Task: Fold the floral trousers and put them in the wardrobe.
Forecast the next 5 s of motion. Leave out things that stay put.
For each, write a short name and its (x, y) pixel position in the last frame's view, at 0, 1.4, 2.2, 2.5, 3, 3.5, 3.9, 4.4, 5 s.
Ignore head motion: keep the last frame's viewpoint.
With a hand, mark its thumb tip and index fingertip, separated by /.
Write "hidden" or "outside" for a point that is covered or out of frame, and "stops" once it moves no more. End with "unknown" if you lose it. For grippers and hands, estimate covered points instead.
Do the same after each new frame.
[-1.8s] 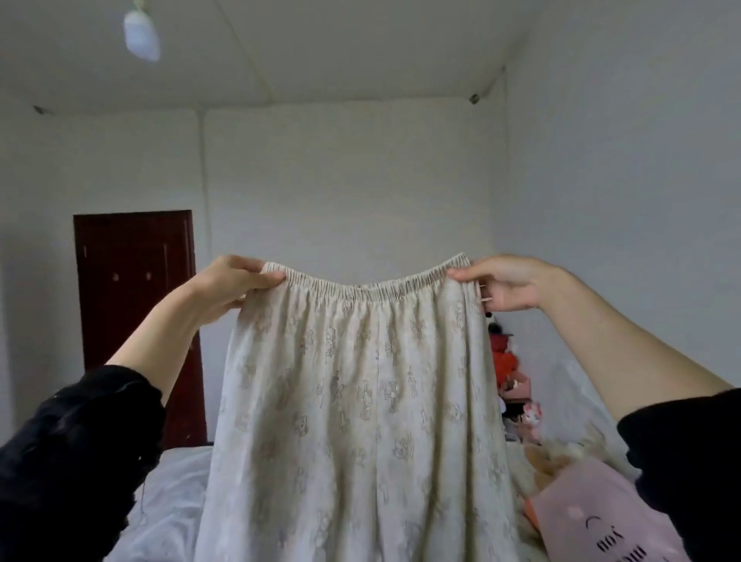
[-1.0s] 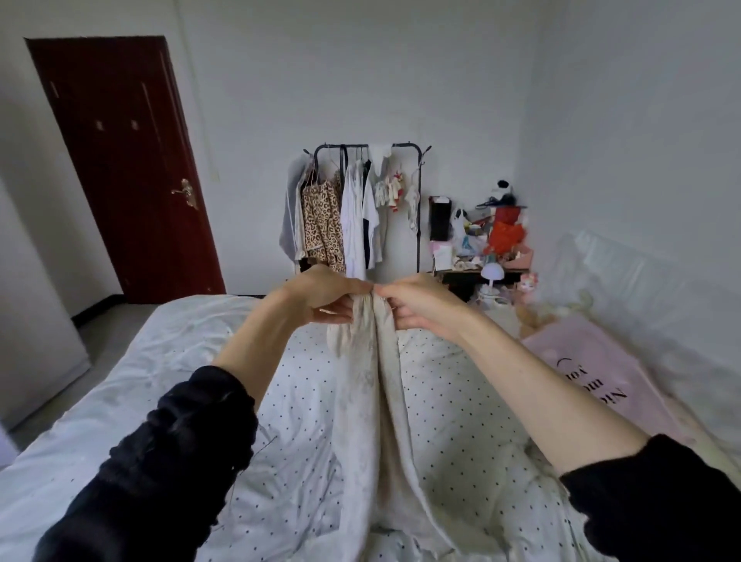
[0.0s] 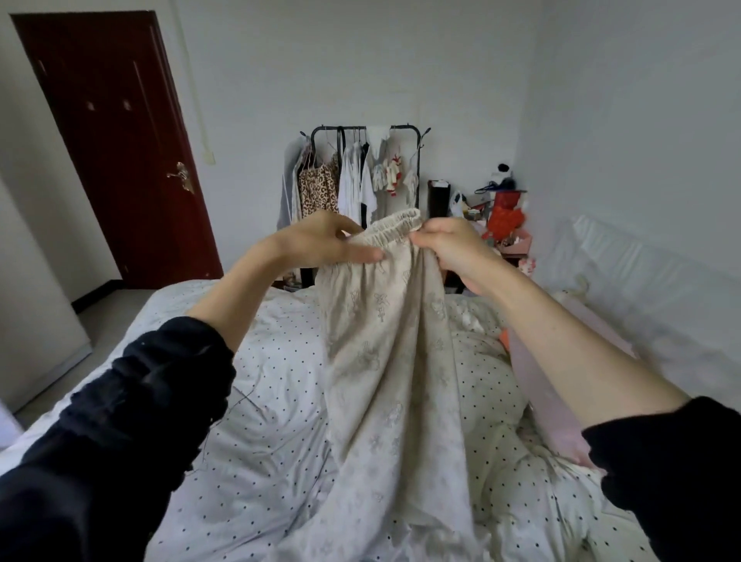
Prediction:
cream floral trousers: (394, 382) (395, 366) (426, 289) (328, 385) (189, 494) (168, 496) (218, 496) (267, 505) (279, 469)
left hand: (385, 253)/(369, 237) (387, 227)/(351, 229) (295, 256)/(299, 269) (189, 362)/(192, 375) (85, 495)/(80, 505) (71, 491)/(64, 490) (185, 524)/(194, 508) (329, 524)/(327, 527) (347, 444)/(345, 439)
right hand: (406, 233)/(410, 246) (444, 354)/(463, 359) (484, 201)/(471, 201) (350, 316)/(347, 319) (239, 447)/(238, 457) (212, 459)/(219, 442) (280, 539)/(291, 496) outside/(389, 534) (389, 427)/(394, 409)

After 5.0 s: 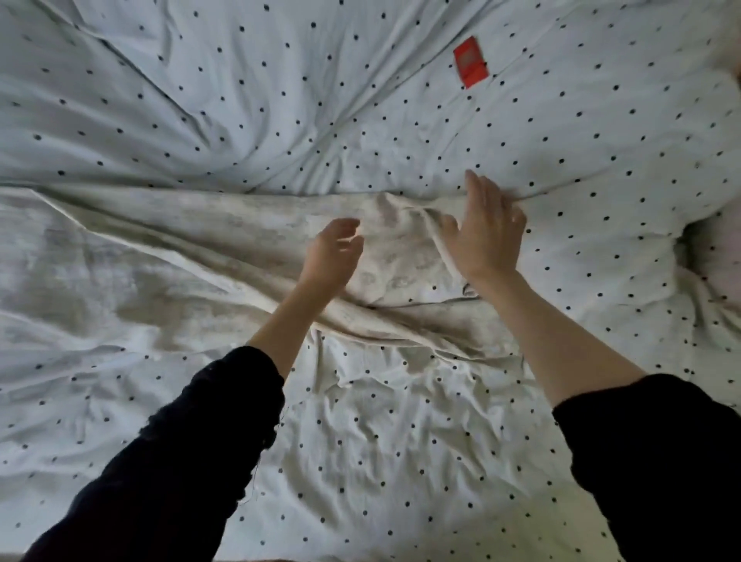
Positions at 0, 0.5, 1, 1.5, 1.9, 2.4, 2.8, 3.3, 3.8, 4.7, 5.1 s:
cream floral trousers: (220, 264) (247, 268) (235, 264) (225, 259) (226, 255) (234, 257) (243, 251) (258, 256) (278, 258) (313, 278) (310, 284)
left hand: (358, 235)/(356, 219) (329, 315)/(327, 319) (362, 307)/(364, 320) (352, 276)/(354, 263) (319, 301)/(321, 267) (306, 294)/(306, 274) (292, 305)/(291, 300) (349, 323)/(351, 293) (363, 325)/(371, 289) (388, 323)/(407, 302) (384, 349)/(412, 317)
right hand: (449, 214)/(470, 176) (479, 325)/(513, 320) (498, 327)/(500, 331) (497, 247)/(502, 250) (449, 220)/(465, 196) (460, 182)/(461, 188) (508, 137)/(505, 156) (522, 272)/(512, 262) (466, 288)/(477, 276) (546, 311)/(542, 313) (539, 277)/(529, 265)

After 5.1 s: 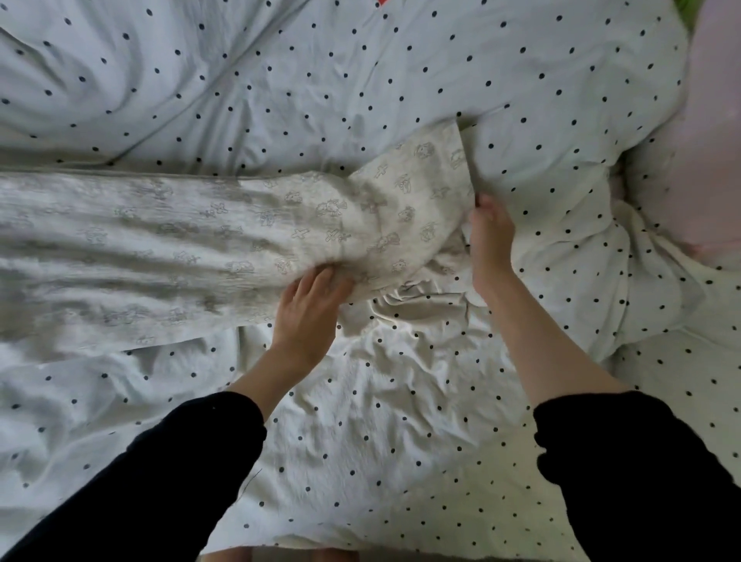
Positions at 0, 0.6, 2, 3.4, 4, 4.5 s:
cream floral trousers: (214, 249) (217, 249) (64, 264) outside outside outside
left hand: (316, 315)/(344, 278) (326, 318)/(328, 267) (279, 323)/(270, 275) outside outside outside
right hand: (471, 218)/(461, 206) (467, 228)/(461, 253) (321, 269)/(324, 269) outside outside outside

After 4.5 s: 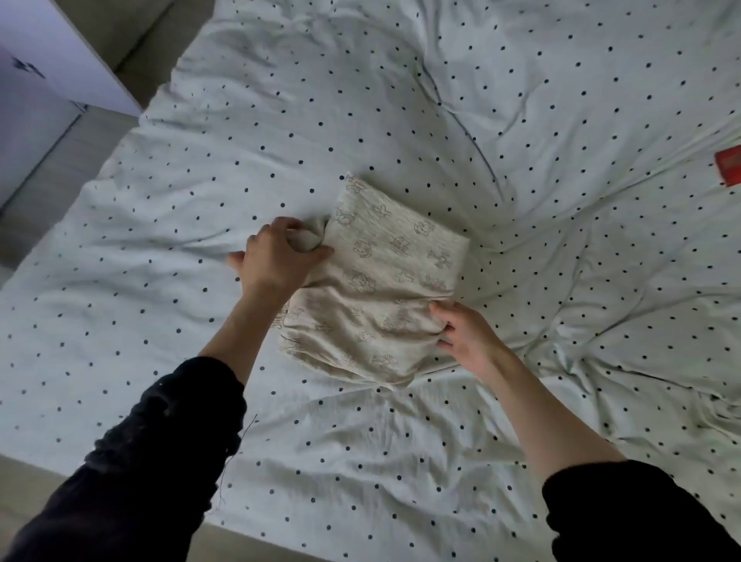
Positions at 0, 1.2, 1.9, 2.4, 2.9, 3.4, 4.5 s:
cream floral trousers: (373, 284) (358, 459) outside outside outside outside hidden
left hand: (329, 244)/(296, 220) (336, 456)/(326, 413) outside outside outside outside unknown
right hand: (425, 303)/(421, 302) (389, 431)/(387, 402) outside outside outside outside unknown

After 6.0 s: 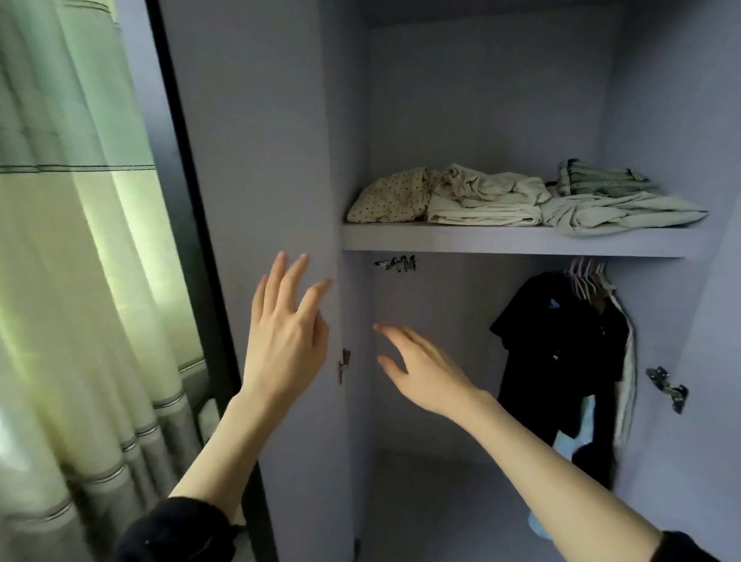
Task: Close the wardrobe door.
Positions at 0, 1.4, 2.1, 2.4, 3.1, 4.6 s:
white wardrobe door with black handle: (255, 232) (415, 228) (408, 219) (407, 244) stops
white wardrobe door with black handle: (712, 382) (712, 382) (712, 382) (712, 382) outside (608, 245)
left hand: (307, 312)/(323, 281) (450, 288)/(462, 251) (446, 293)/(455, 262) (488, 326)/(501, 295) outside (508, 323)/(476, 276)
right hand: (380, 352)/(374, 317) (505, 347)/(503, 297) (507, 301)/(498, 270) (583, 359)/(577, 319) outside (534, 324)/(526, 272)

